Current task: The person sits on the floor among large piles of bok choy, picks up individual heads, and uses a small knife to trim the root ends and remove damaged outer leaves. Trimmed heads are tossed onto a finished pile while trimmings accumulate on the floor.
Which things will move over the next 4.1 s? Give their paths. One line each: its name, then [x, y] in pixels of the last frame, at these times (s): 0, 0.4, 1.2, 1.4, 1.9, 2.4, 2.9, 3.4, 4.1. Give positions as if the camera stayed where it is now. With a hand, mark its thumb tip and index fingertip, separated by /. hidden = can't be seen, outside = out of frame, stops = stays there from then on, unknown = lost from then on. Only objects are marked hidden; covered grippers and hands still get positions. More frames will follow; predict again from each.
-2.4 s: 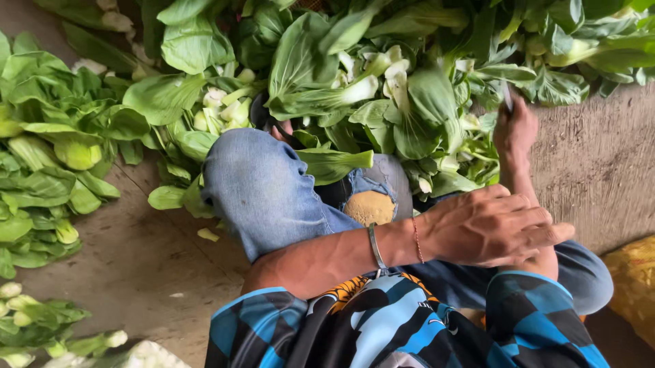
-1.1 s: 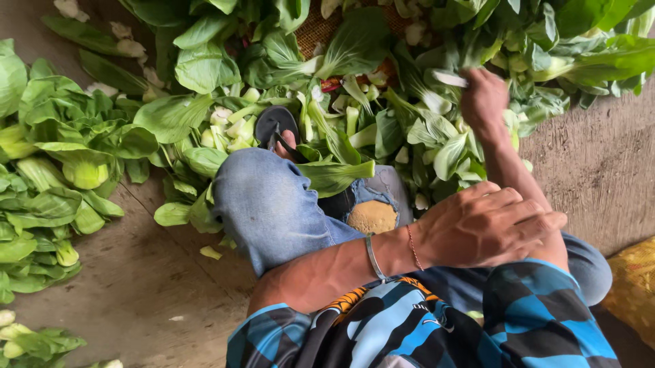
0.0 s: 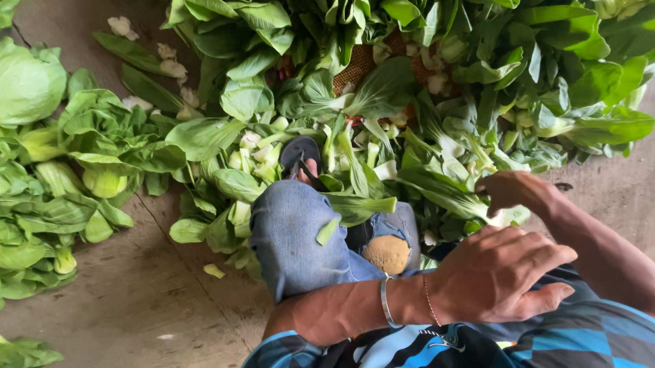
small black-handled knife: [548, 187] outside [492, 112] [567, 160] [595, 214] [624, 270] hidden hidden [551, 280]
long-leafed bok choy head: hidden hidden [471, 88] [557, 100] [518, 201] [541, 227] [497, 218] [501, 252] [495, 249]
small bok choy head: hidden hidden [422, 118] [471, 134] [459, 182] [481, 202] [407, 262] [397, 261] hidden
left hand: [568, 293]/[558, 254] [566, 272]/[553, 245] [551, 256]/[538, 231] [477, 186]/[484, 187] [475, 171]/[505, 168] [500, 235]/[508, 181] [502, 267]/[503, 177] [488, 287]/[531, 238] [489, 276]/[514, 225]
right hand: [481, 202]/[474, 185] [364, 21]/outside [451, 117]/[496, 82] [522, 141]/[603, 110] [480, 271]/[497, 266] [592, 266]/[654, 225] [397, 251]/[406, 216] [387, 222]/[402, 194] [503, 283]/[542, 261]

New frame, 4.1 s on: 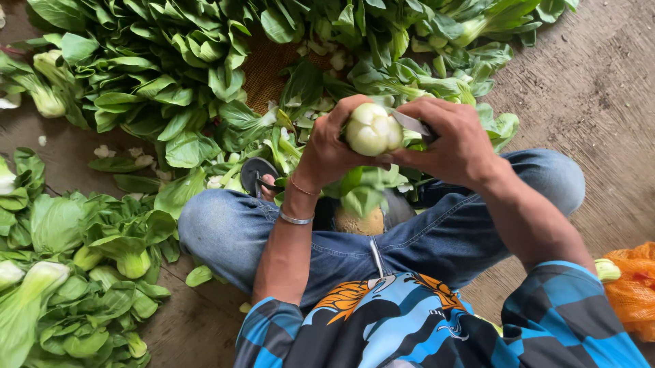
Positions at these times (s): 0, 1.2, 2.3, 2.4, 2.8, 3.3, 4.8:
small black-handled knife: [418, 126] [401, 150] [308, 90] [311, 90] [326, 90] [405, 80] [424, 93]
thick pale bok choy head: hidden hidden hidden hidden hidden [342, 53] [302, 108]
left hand: [390, 161]/[368, 102] [399, 167]/[400, 128] unknown
right hand: [387, 155]/[394, 113] [419, 165]/[429, 144] [327, 97]/[315, 87] [326, 102]/[300, 85] [327, 108]/[328, 89] [373, 101]/[374, 74] [434, 109]/[429, 85]

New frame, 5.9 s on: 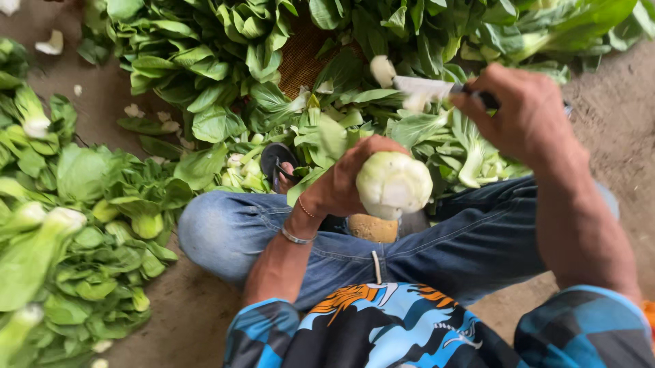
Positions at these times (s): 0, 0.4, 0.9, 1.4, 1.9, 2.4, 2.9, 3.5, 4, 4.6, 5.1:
small black-handled knife: [440, 89] [446, 80] [439, 73] [393, 111] [241, 20] [327, 8] [408, 64] [554, 167] [458, 89] [483, 114] [496, 74]
thick pale bok choy head: [393, 184] [348, 106] [142, 101] hidden hidden hidden hidden hidden hidden hidden hidden
large bok choy head: hidden hidden hidden hidden hidden [293, 22] [383, 0] [318, 61] [397, 89] [375, 108] [347, 108]
left hand: [394, 201]/[389, 142] [365, 126]/[348, 87] [98, 117]/[117, 109] unknown
right hand: [452, 100]/[478, 98] [460, 99]/[482, 85] [455, 85]/[473, 70] [392, 125]/[404, 109] [246, 52]/[258, 0] [306, 20]/[306, 10] [403, 37]/[413, 0] [507, 157]/[529, 145] [397, 129]/[432, 63] [457, 134]/[446, 95] [491, 98]/[501, 76]

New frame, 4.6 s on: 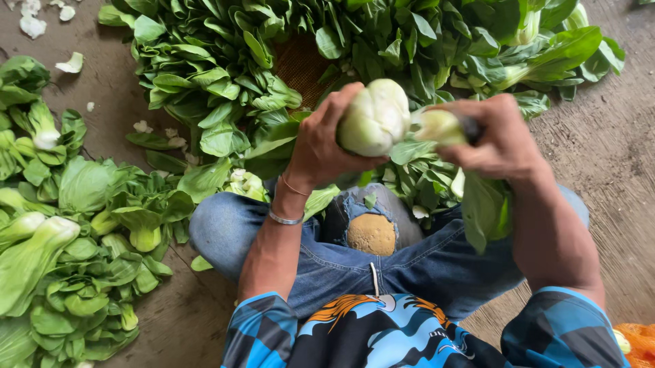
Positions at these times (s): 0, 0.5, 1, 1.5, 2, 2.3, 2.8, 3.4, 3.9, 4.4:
small black-handled knife: [468, 127] [478, 96] [392, 153] [398, 162] [438, 114] [420, 126] [432, 157] [453, 137] [451, 101] [450, 74]
large bok choy head: [372, 121] [348, 122] [366, 115] [375, 140] [382, 166] [383, 155] [395, 179] [372, 152] [282, 106] hidden
left hand: [383, 157]/[350, 83] [311, 125]/[309, 79] [388, 153]/[345, 82] [383, 171]/[361, 109] [391, 196]/[367, 134] [393, 177]/[366, 120] [394, 201]/[387, 138] [383, 179]/[361, 113] [216, 95]/[221, 107] unknown
right hand: [446, 145]/[435, 112] [475, 117]/[483, 98] [411, 165]/[422, 144] [414, 171]/[417, 153] [450, 127]/[464, 117] [438, 137]/[448, 121] [420, 206]/[411, 133] [432, 187]/[445, 127] [491, 102]/[507, 79] [451, 101]/[452, 75]

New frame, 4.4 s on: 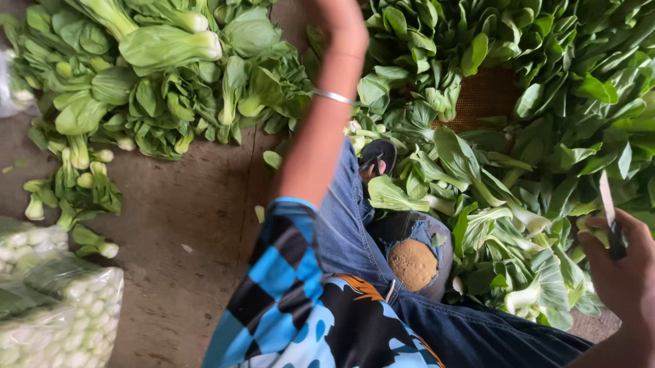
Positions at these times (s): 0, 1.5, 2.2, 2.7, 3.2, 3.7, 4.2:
small black-handled knife: [611, 217] hidden [519, 256] [633, 255] outside outside [623, 229]
slender bok choy head: hidden hidden [530, 143] [529, 173] [501, 138] [524, 188] [542, 207]
slender bok choy head: hidden hidden [566, 159] [583, 169] [586, 230] [589, 218] [578, 207]
right hand: [587, 236]/[611, 220] [453, 111]/[468, 103] [527, 243]/[530, 230] [581, 231]/[612, 218] [628, 253]/[638, 227] [596, 238]/[635, 218] [564, 232]/[602, 199]

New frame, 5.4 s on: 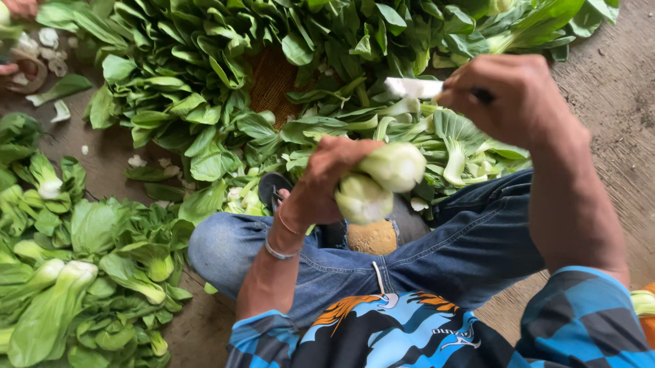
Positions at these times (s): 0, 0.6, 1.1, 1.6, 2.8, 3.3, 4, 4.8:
small black-handled knife: [430, 90] [365, 97] [311, 103] [418, 72] [382, 150] [382, 133] [416, 47] [228, 41]
slender bok choy head: [394, 167] [389, 85] [414, 97] [317, 77] [359, 130] [358, 133] [366, 114] hidden
left hand: [380, 195]/[377, 146] [404, 113]/[378, 83] [432, 121]/[402, 104] [353, 95]/[302, 54] [377, 156]/[356, 105] [367, 151]/[357, 114] [336, 122]/[350, 77] [435, 139]/[440, 113]
right hand: [436, 105]/[455, 98] [381, 90]/[370, 51] [307, 129]/[293, 124] [429, 73]/[443, 48] [402, 147]/[416, 125] [406, 131]/[427, 116] [405, 76]/[388, 56] [249, 74]/[248, 34]

